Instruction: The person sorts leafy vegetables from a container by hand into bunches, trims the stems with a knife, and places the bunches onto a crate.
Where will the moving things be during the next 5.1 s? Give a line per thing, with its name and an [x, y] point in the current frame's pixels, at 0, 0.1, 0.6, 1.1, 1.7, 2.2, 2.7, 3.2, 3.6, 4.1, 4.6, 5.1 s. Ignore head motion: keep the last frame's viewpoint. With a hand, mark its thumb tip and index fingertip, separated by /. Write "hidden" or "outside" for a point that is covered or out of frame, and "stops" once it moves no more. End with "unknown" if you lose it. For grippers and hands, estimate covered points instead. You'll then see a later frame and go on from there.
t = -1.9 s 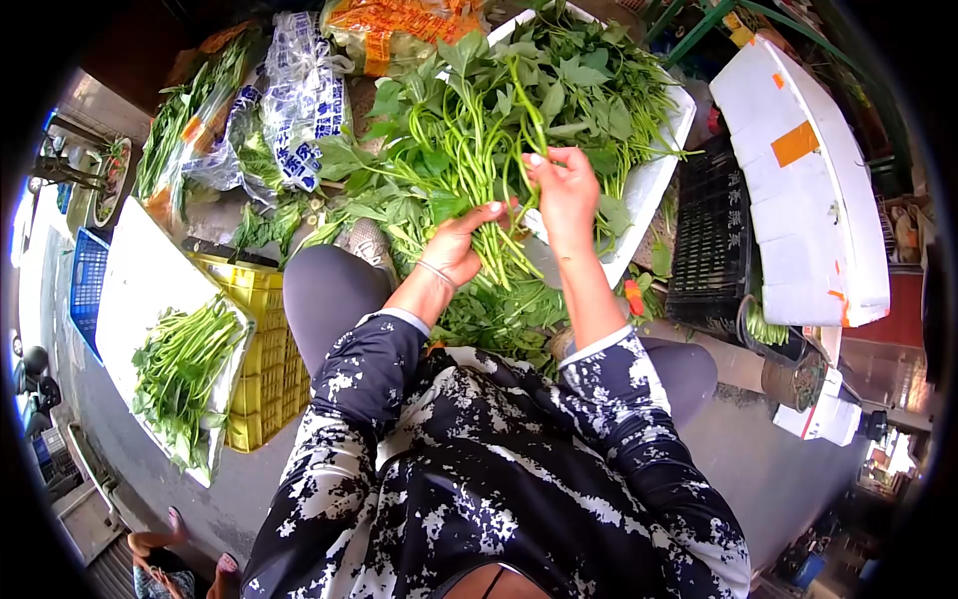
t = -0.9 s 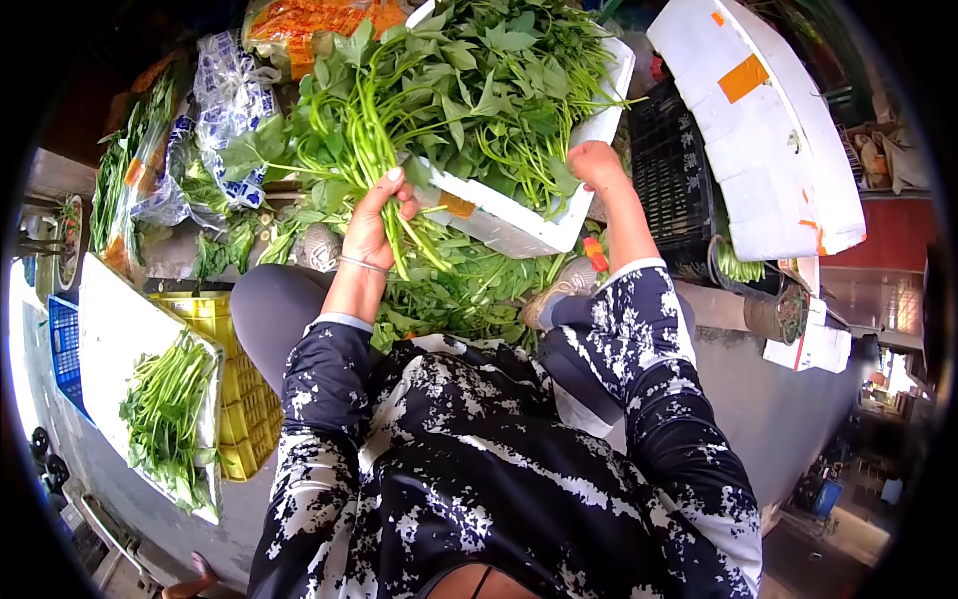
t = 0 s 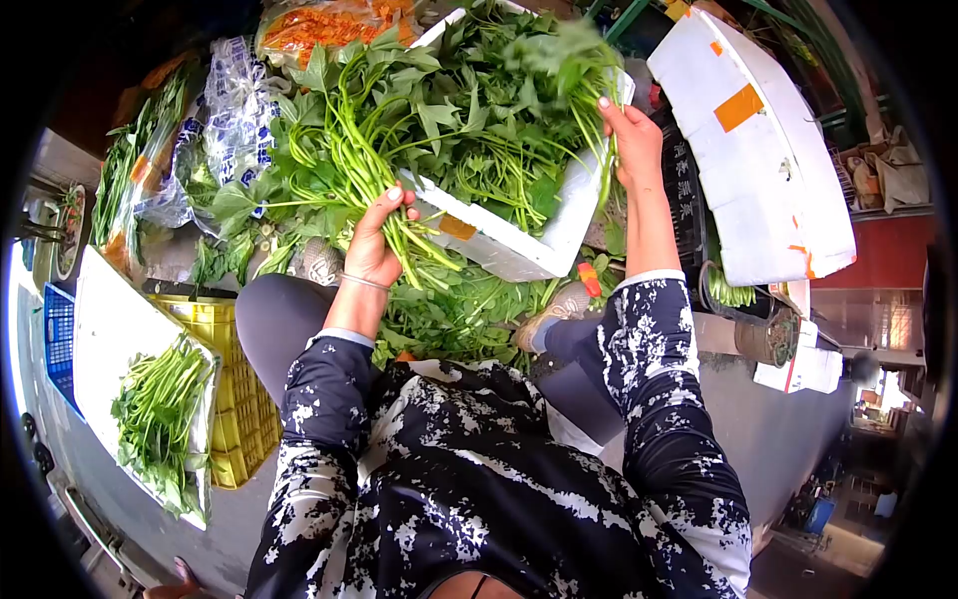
large bunch of leafy greens: [347, 162] [350, 163] [379, 173] [390, 168] [392, 171] [387, 167] [499, 190] [530, 224] [491, 169] [463, 184] [491, 157] [550, 150]
small knife with orange-red handle: [588, 277] [588, 277] [588, 277] [588, 277] [588, 277] [588, 277] [588, 277] [588, 277] [588, 277] [596, 269] [604, 261] [613, 251]
left hand: [395, 193]/[398, 189] [400, 193]/[403, 189] [430, 211]/[450, 202] [432, 213]/[444, 204] [429, 209]/[439, 211] [423, 216]/[435, 208] [468, 283]/[453, 246] [485, 280]/[478, 263] [465, 285]/[440, 253] [502, 268]/[494, 237] [544, 143]/[533, 133] [604, 135]/[602, 131]
right hand: [600, 103]/[599, 111] [581, 103]/[580, 111] [466, 122]/[464, 131] [453, 195]/[458, 169] [465, 205]/[454, 212] [490, 326]/[501, 311] [488, 259]/[507, 219] [527, 237]/[507, 229] [465, 233]/[501, 209] [577, 230]/[601, 209] [585, 261]/[580, 271] [623, 248]/[630, 238]

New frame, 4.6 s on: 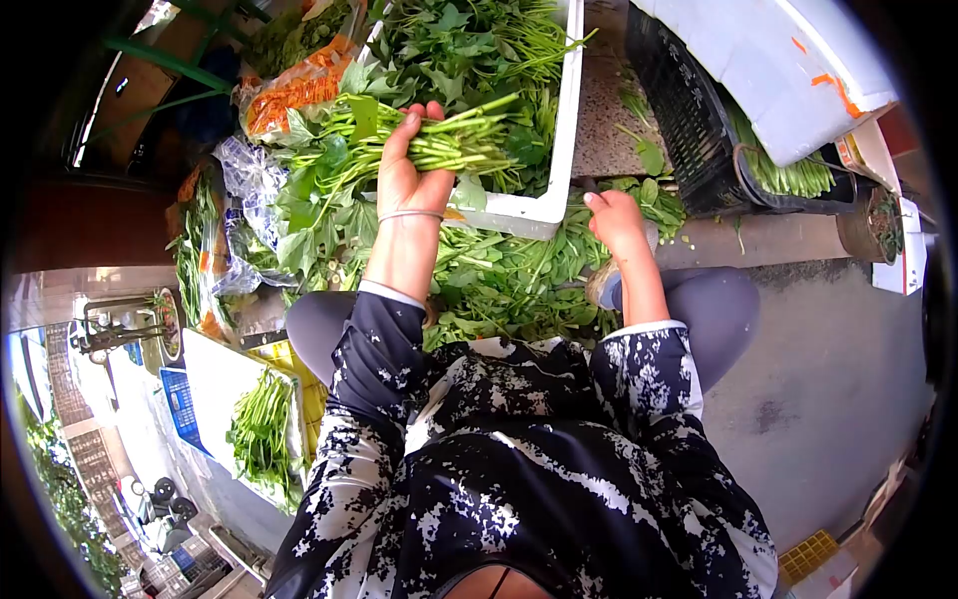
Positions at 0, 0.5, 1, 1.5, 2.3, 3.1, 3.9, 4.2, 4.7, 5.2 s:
large bunch of leafy greens: [374, 157] [437, 115] [464, 126] [455, 134] [447, 142] hidden [383, 147] [332, 137] [324, 164] [296, 190]
small knife with orange-red handle: [576, 190] [570, 176] [582, 154] [588, 172] [587, 170] hidden [536, 151] [604, 182] [572, 188] [577, 191]
left hand: [414, 116]/[408, 112] [489, 65]/[487, 62] [530, 92]/[525, 93] [526, 103]/[511, 100] [532, 127]/[514, 113] unknown
right hand: [586, 196]/[590, 208] [560, 169]/[570, 154] [578, 160]/[587, 155] [586, 187]/[632, 148] [584, 189]/[635, 148] [567, 176]/[556, 148] [539, 175]/[541, 129] [606, 185]/[599, 188] [569, 182]/[580, 207] [324, 269]/[346, 200]

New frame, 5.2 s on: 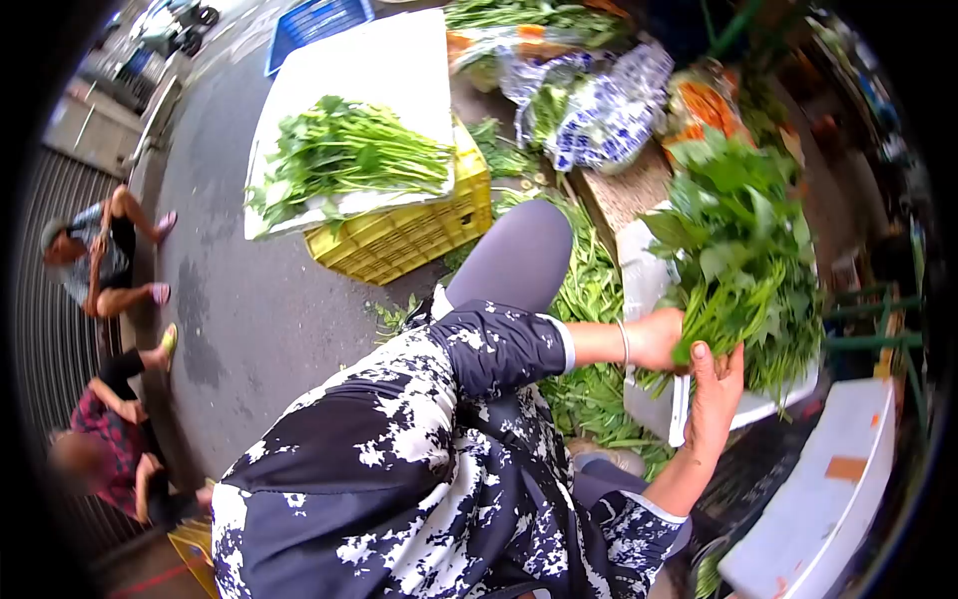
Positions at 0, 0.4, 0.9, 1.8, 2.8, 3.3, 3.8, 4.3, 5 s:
large bunch of leafy greens: [726, 255] [608, 119] [410, 10] [373, 100] [409, 106] stops
small bunch of leafy greens: hidden hidden hidden hidden hidden [755, 313] [747, 299] [748, 272] [731, 231]
left hand: [686, 373]/[703, 348] [630, 242]/[632, 228] [457, 59]/[462, 59] [393, 94]/[388, 79] [702, 330]/[705, 312] [754, 306]/[753, 307] [749, 346]/[741, 348] [755, 297]/[753, 296] [734, 240]/[734, 242]
right hand: [702, 344]/[727, 325] [605, 184]/[636, 171] [404, 38]/[439, 4] [392, 135]/[419, 79] [737, 389]/[736, 384] [748, 372]/[749, 366] [766, 393]/[764, 383] [761, 396]/[761, 389] [721, 375]/[718, 381]

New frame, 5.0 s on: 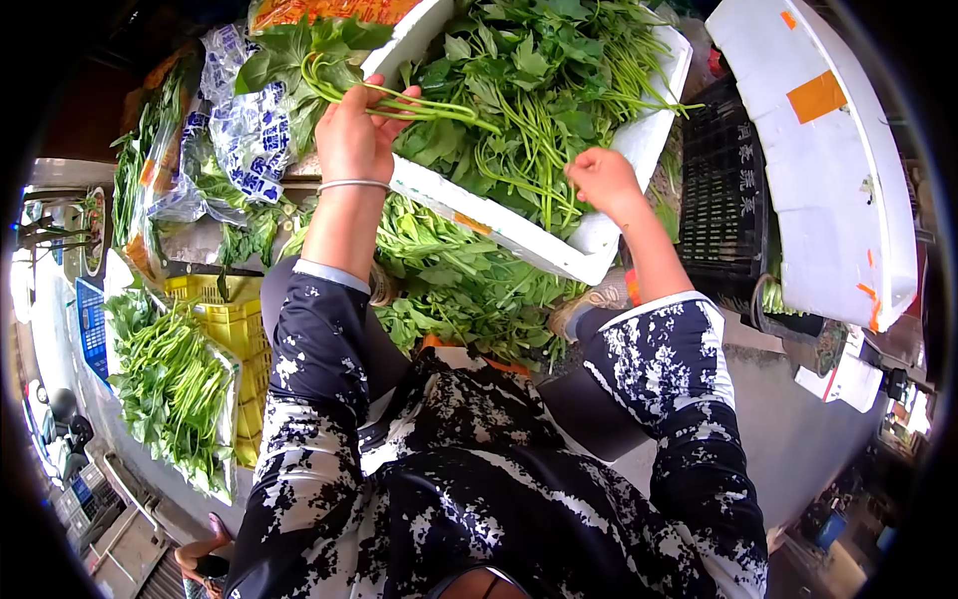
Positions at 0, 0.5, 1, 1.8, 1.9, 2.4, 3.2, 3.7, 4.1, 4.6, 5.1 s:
small bunch of leafy greens: [352, 87] [344, 86] [364, 107] [379, 92] [379, 102] [371, 112] [440, 88] [468, 78] [460, 90] [458, 103] [458, 99]
left hand: [364, 87]/[376, 82] [355, 93]/[367, 88] [395, 100]/[403, 101] [429, 97]/[424, 100] [414, 96]/[412, 100] [405, 96]/[414, 99] [463, 95]/[478, 101] [512, 119]/[499, 108] [506, 124]/[503, 120] [525, 143]/[518, 141] [512, 133]/[508, 127]
right hand: [567, 168]/[574, 174] [637, 169]/[639, 161] [598, 166]/[585, 173] [491, 311]/[497, 312] [506, 267]/[517, 268] [592, 152]/[592, 151] [580, 158]/[590, 150] [550, 185]/[557, 178] [567, 144]/[582, 142] [525, 163]/[528, 161] [570, 143]/[566, 145]

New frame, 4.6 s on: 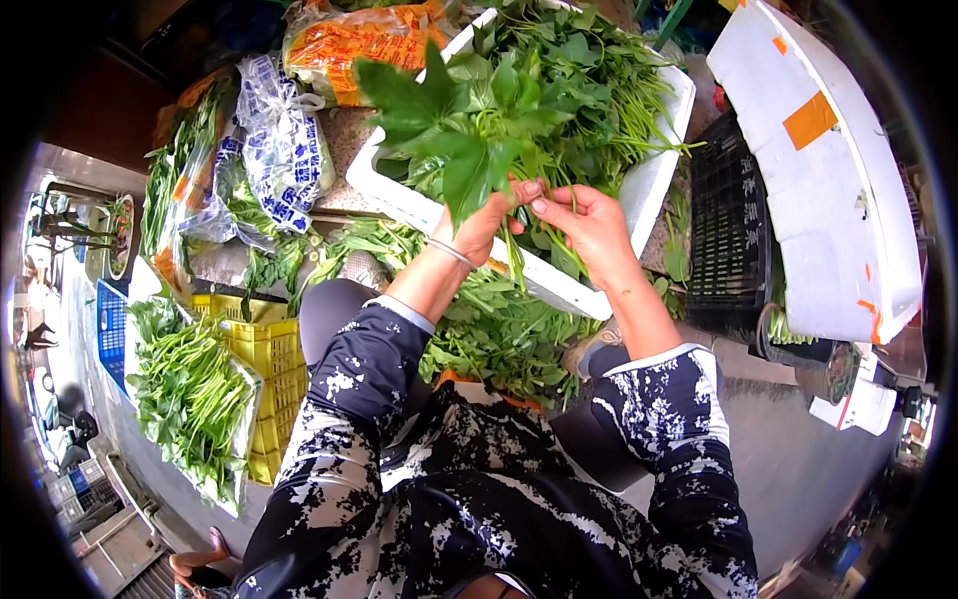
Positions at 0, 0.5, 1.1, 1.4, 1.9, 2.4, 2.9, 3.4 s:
small bunch of leafy greens: [479, 150] [479, 146] [381, 116] [379, 123] [378, 141] [436, 156] [472, 145] [457, 144]
single leafy sprig: hidden [581, 150] [490, 317] hidden hidden hidden hidden hidden
left hand: [538, 187]/[532, 185] [527, 178]/[523, 172] [422, 114]/[415, 115] [410, 130]/[406, 134] [402, 135]/[414, 138] [466, 162]/[479, 170] [495, 172]/[520, 170] [487, 174]/[494, 171]
right hand: [537, 205]/[541, 203] [578, 185]/[575, 188] [490, 350]/[496, 345] [552, 251]/[555, 247] [585, 202]/[591, 206] [603, 198]/[587, 199] [519, 191]/[506, 197] [502, 229]/[507, 225]

